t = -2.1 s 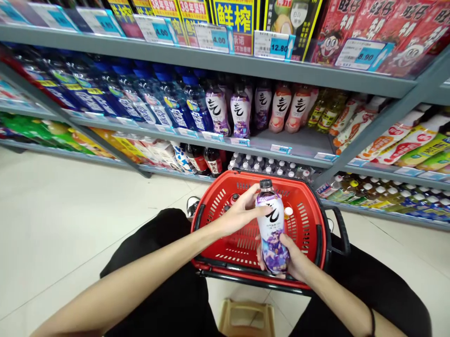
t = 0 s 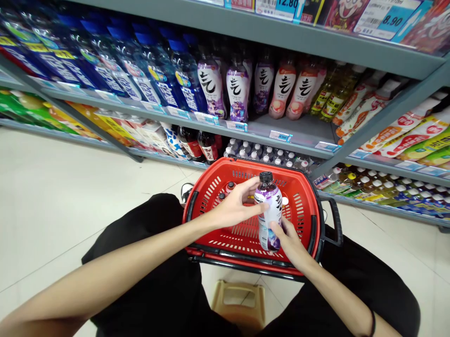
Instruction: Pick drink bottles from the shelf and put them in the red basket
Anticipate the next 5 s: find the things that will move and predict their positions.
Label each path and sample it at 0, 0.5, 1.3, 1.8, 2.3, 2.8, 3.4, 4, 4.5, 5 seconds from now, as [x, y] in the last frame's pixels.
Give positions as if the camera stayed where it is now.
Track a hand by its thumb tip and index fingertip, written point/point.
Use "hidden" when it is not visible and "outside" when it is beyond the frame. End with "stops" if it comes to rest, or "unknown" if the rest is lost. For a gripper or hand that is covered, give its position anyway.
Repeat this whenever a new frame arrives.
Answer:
purple grape drink bottle: [269, 213] [269, 213] [269, 214] [266, 210] [260, 212] [267, 203] [262, 217] [277, 228] [280, 233] [284, 238]
left hand: [271, 208]/[269, 181] [272, 209]/[274, 182] [270, 213]/[278, 185] [266, 206]/[273, 179] [253, 214]/[268, 180] [259, 214]/[274, 182] [262, 228]/[266, 208] [275, 239]/[278, 229] [294, 244]/[292, 241] [286, 248]/[284, 243]
right hand: [269, 221]/[261, 215] [268, 221]/[262, 212] [267, 224]/[263, 212] [267, 219]/[261, 209] [255, 232]/[256, 215] [254, 229]/[264, 208] [261, 239]/[264, 228] [286, 222]/[289, 221] [288, 226]/[289, 224] [284, 226]/[286, 222]

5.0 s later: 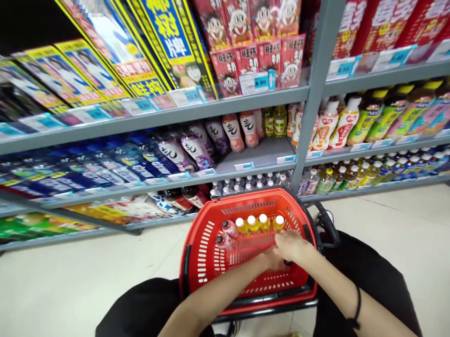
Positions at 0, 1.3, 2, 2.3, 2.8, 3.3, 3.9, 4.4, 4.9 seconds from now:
pink peach drink bottle: [233, 131] [235, 134] [226, 159] [243, 226] [244, 233] [246, 237] [248, 247] [246, 239] [250, 251]
left hand: [296, 270]/[292, 265] [240, 136]/[230, 127] [235, 168]/[219, 152] [232, 215]/[233, 202] [236, 228]/[235, 209] [237, 234]/[236, 211] [231, 243]/[225, 217] [236, 238]/[237, 217] [239, 256]/[236, 219]
right hand: [276, 249]/[279, 243] [275, 257]/[277, 253] [275, 236]/[274, 235] [253, 214]/[240, 224] [242, 240]/[243, 227] [253, 237]/[242, 246] [254, 230]/[234, 269] [253, 242]/[241, 256] [257, 237]/[240, 283]

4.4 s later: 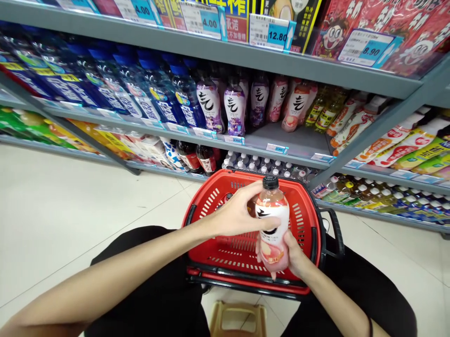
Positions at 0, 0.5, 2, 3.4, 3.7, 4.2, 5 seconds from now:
pink peach drink bottle: [272, 226] [277, 240] stops
left hand: [278, 225]/[276, 201] [281, 245]/[272, 203] [283, 246]/[274, 215] [283, 243]/[275, 216] stops
right hand: [281, 232]/[257, 238] [291, 229]/[257, 265] [287, 231]/[265, 274] [288, 228]/[266, 270] [286, 229]/[264, 269] stops

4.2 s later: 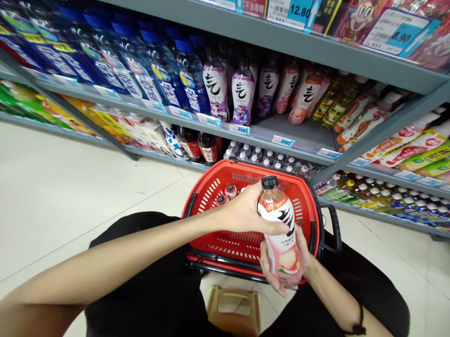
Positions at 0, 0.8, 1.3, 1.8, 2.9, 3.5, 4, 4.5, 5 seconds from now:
left hand: [289, 234]/[282, 209] [288, 233]/[280, 208] [287, 231]/[282, 210] [286, 229]/[281, 205] [285, 228]/[281, 209] [285, 227]/[280, 205] stops

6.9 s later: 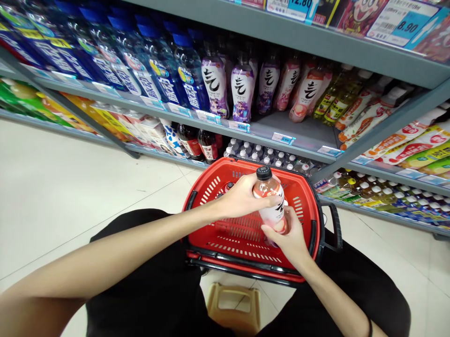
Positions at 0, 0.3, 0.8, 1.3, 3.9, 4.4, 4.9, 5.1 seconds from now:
pink peach drink bottle: [271, 206] [274, 209] [270, 206] [264, 211] [218, 215] stops
pink peach drink bottle: [307, 95] [307, 95] [307, 95] [307, 95] [307, 95] [310, 99] [306, 102] [304, 117]
left hand: [281, 204]/[279, 190] [278, 205]/[279, 185] [280, 183]/[275, 179] [268, 211]/[263, 196] [290, 119]/[287, 117] [308, 101]/[298, 83] [316, 100]/[310, 87] [304, 126]/[308, 102]
right hand: [262, 225]/[275, 211] [272, 233]/[265, 215] [280, 210]/[258, 217] [273, 219]/[267, 218] [305, 226]/[301, 226] [305, 235]/[298, 234] [297, 233]/[293, 230] [292, 233]/[290, 229]

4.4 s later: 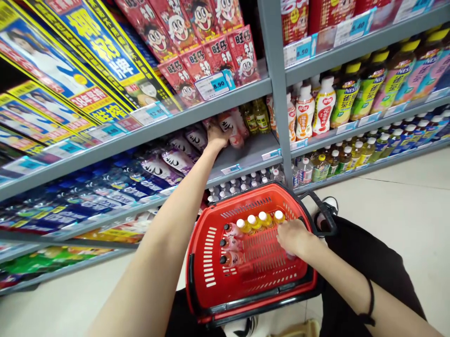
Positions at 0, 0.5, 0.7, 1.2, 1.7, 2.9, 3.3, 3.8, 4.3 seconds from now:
pink peach drink bottle: [231, 128] [231, 132] [232, 145] [189, 179] [210, 229] [201, 238] [213, 236] stops
left hand: [230, 131]/[216, 125] [236, 127]/[227, 121] [238, 150]/[228, 134] [196, 184]/[182, 169] [190, 218]/[199, 207] [197, 221]/[201, 210] stops
right hand: [286, 240]/[284, 241] [281, 241]/[280, 239] [280, 243]/[280, 238] [266, 214]/[264, 218] [218, 231]/[221, 232] unknown

